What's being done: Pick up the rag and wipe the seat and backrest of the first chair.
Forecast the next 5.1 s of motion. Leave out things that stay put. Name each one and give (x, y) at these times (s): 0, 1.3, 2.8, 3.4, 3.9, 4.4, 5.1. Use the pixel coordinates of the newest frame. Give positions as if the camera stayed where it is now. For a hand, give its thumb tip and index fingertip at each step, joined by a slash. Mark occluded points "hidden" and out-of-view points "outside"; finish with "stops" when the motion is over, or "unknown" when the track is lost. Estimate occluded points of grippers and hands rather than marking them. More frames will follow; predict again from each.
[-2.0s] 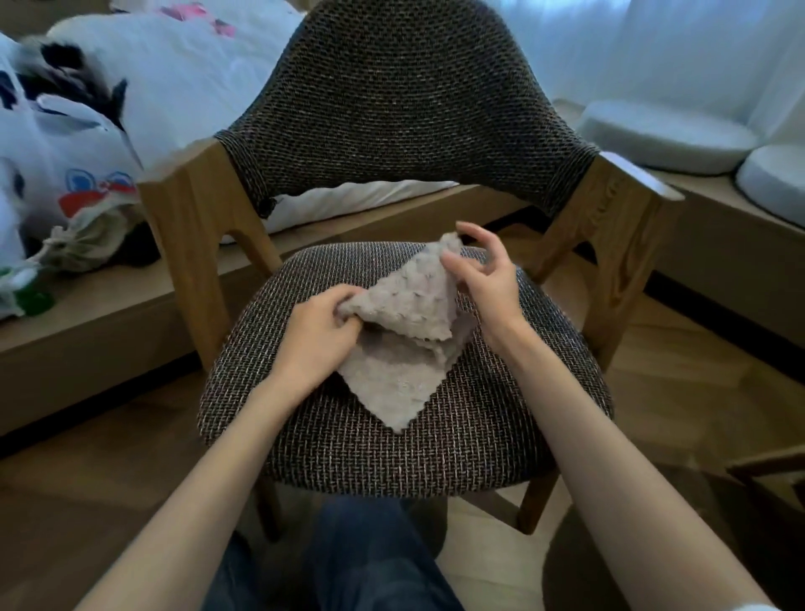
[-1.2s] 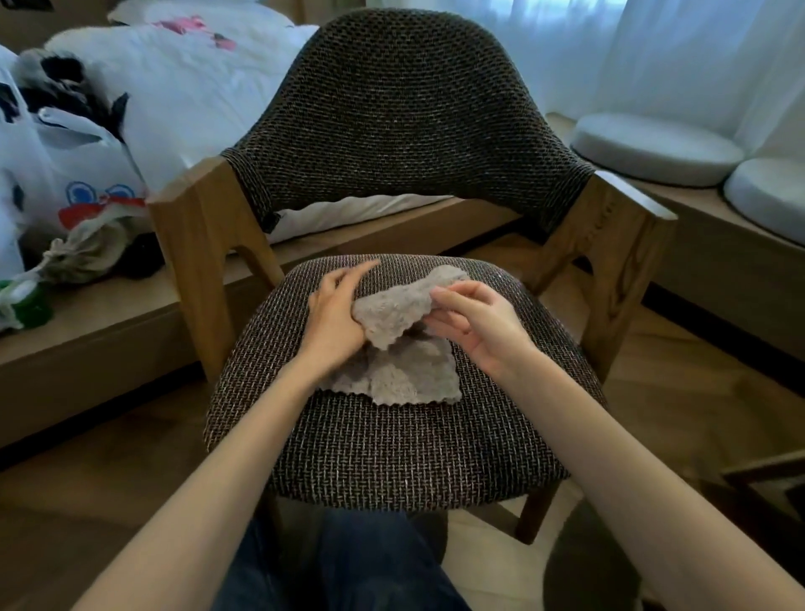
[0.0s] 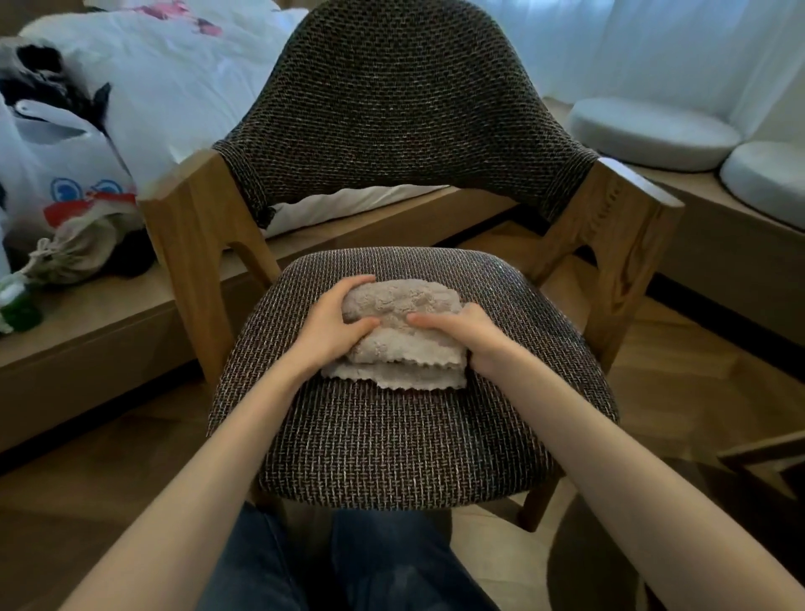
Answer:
gray textured rag: (400, 333) (429, 80) (372, 16) (380, 136) (337, 95) (297, 40) (291, 109)
left hand: (380, 318)/(375, 274) (373, 254)/(374, 243) (374, 262)/(375, 249) (357, 250)/(358, 241) (354, 250)/(355, 242) (350, 246)/(352, 239) (350, 254)/(353, 244)
right hand: (404, 326)/(424, 317) (423, 106)/(423, 61) (372, 53)/outside (386, 159)/(371, 138) (343, 122)/(327, 91) (312, 74)/(295, 30) (303, 134)/(288, 104)

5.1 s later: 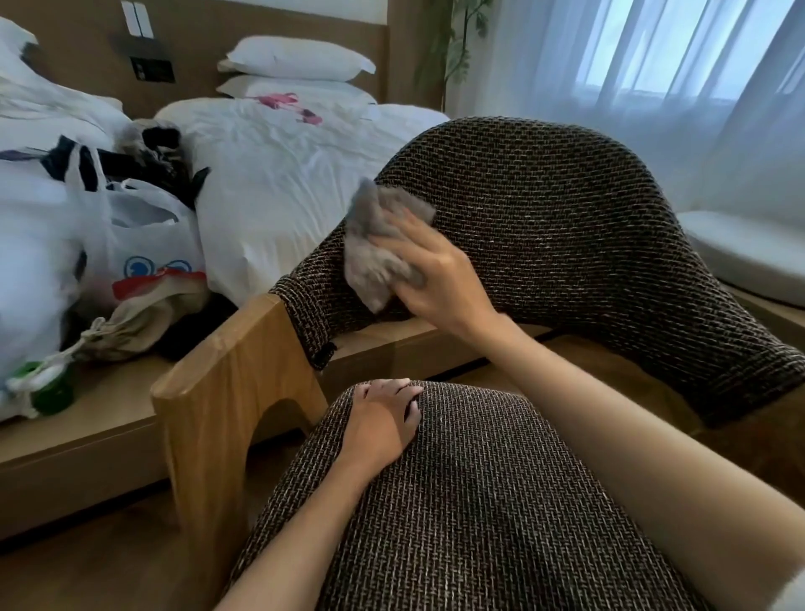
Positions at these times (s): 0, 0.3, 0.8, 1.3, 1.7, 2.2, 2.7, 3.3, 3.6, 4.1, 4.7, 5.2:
gray textured rag: (380, 242) (350, 246) (490, 188) (513, 303) (596, 178) (562, 335) (621, 296) (674, 331) (692, 420) (600, 516) (527, 515) (535, 600)
left hand: (416, 397)/(420, 379) (415, 398)/(418, 380) (420, 399)/(423, 381) (433, 405)/(426, 382) (450, 406)/(428, 380) (450, 410)/(432, 380) (460, 423)/(450, 388) (458, 445)/(451, 406) (453, 475)/(450, 433) (433, 565)/(436, 504) (410, 553)/(409, 501) outside/(425, 569)
right hand: (388, 271)/(377, 237) (361, 287)/(345, 247) (501, 226)/(498, 183) (495, 350)/(476, 324) (590, 221)/(570, 181) (548, 370)/(535, 346) (600, 340)/(588, 329) (651, 375)/(643, 361) (644, 434)/(655, 407) (578, 536)/(575, 493) (516, 530)/(527, 512) outside/(529, 598)

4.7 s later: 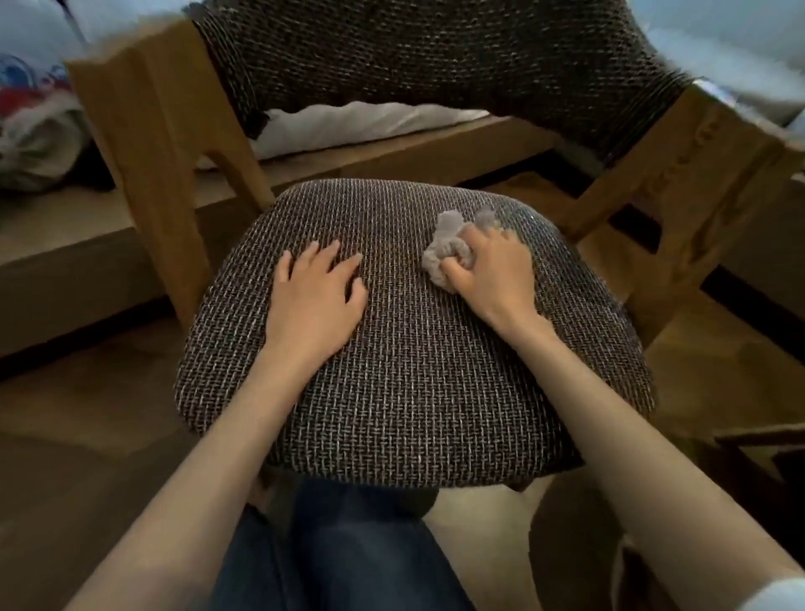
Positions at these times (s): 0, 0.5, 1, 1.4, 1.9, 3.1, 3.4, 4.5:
gray textured rag: (455, 246) (455, 279) outside outside outside (231, 54) (202, 84) (237, 78)
left hand: (358, 272)/(355, 244) (371, 299)/(369, 273) outside outside outside (196, 4)/outside (193, 0)/outside outside
right hand: (446, 255)/(456, 247) (452, 289)/(452, 284) outside outside outside (221, 62)/(229, 45) (195, 80)/(206, 78) (212, 68)/(234, 89)

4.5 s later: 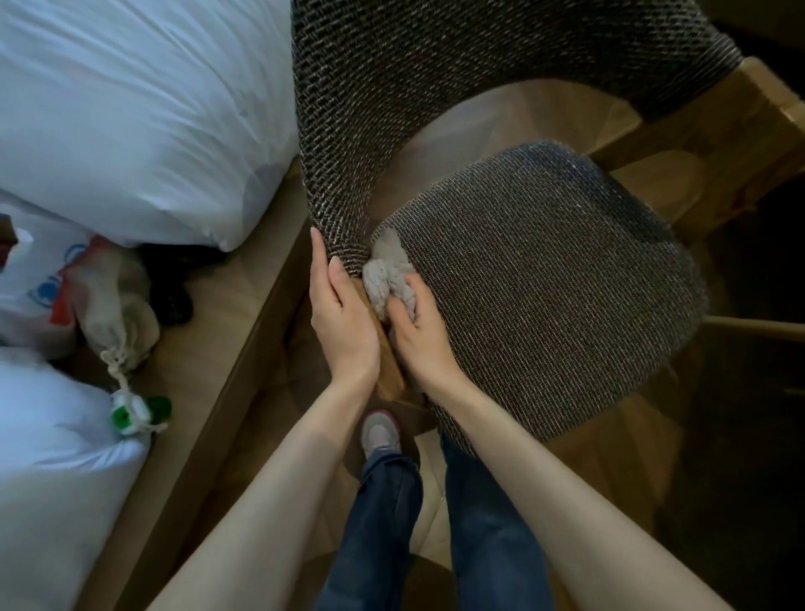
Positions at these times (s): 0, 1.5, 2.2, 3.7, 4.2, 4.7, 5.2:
gray textured rag: (390, 280) (531, 193) outside outside (661, 122) (699, 62) (617, 154)
left hand: (329, 261)/(311, 231) (403, 193)/(396, 158) outside outside/(800, 88) (677, 128)/(623, 135) (708, 67)/(662, 91) (615, 140)/(578, 159)
right hand: (383, 294)/(381, 280) (532, 191)/(550, 138) outside outside outside (765, 39)/(719, 43) (765, 38)/(724, 27)

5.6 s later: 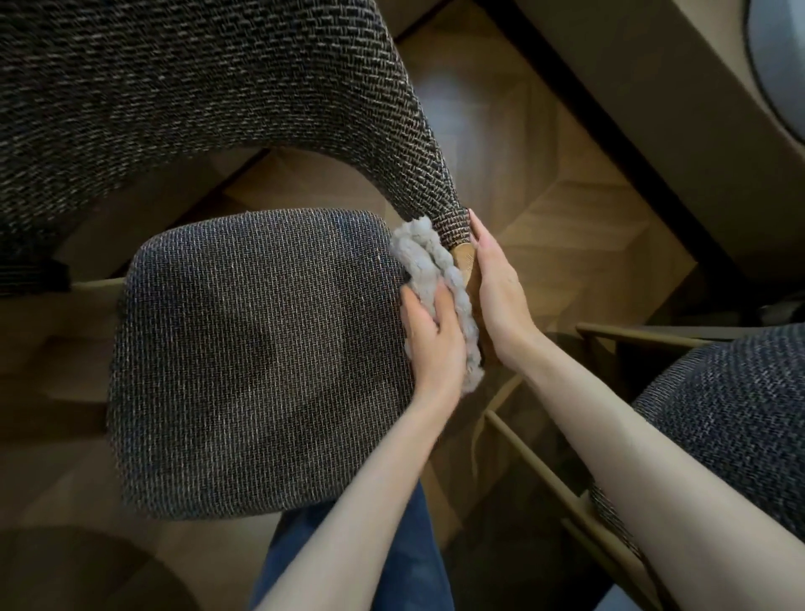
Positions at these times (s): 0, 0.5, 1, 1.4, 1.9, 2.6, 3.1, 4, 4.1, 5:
gray textured rag: (435, 287) (433, 339) (440, 241) (392, 254) (164, 284) hidden (229, 24) (314, 93) (318, 120) (227, 220)
left hand: (438, 285)/(410, 271) (426, 343)/(409, 332) (429, 218)/(426, 217) (252, 184)/(359, 209) (108, 326)/(157, 96) outside (62, 116)/(58, 164) outside/(87, 101) outside/(51, 79) outside
right hand: (482, 232)/(465, 210) (486, 250)/(472, 221) (531, 254)/(478, 254) (433, 289)/(459, 290) (107, 138)/(116, 78) unknown

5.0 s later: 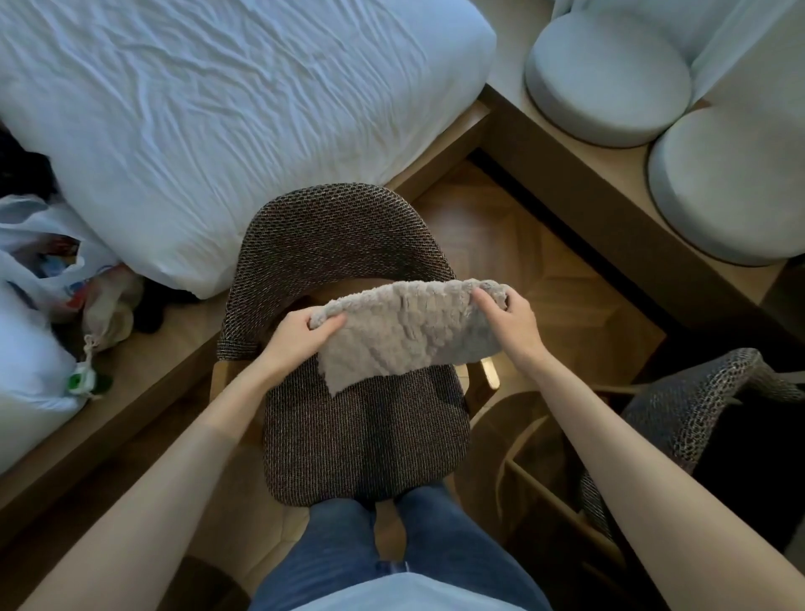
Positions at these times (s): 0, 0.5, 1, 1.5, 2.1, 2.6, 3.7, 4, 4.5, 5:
gray textured rag: (409, 328) (416, 317) (395, 197) (319, 192) (360, 195) (427, 236) (478, 284) (375, 197) (269, 217) (237, 288)
left hand: (345, 314)/(341, 329) (374, 284)/(422, 303) (312, 257)/(318, 236) (275, 222)/(267, 191) (318, 217)/(309, 176) (415, 228)/(427, 203) (462, 280)/(474, 249) (355, 205)/(357, 161) (247, 228)/(245, 195) (204, 310)/(217, 300)
right hand: (472, 288)/(471, 294) (413, 315)/(416, 300) (396, 203)/(399, 193) (298, 200)/(300, 178) (364, 192)/(369, 178) (422, 240)/(434, 231) (474, 288)/(481, 269) (374, 203)/(377, 173) (272, 207)/(262, 189) (241, 292)/(225, 279)

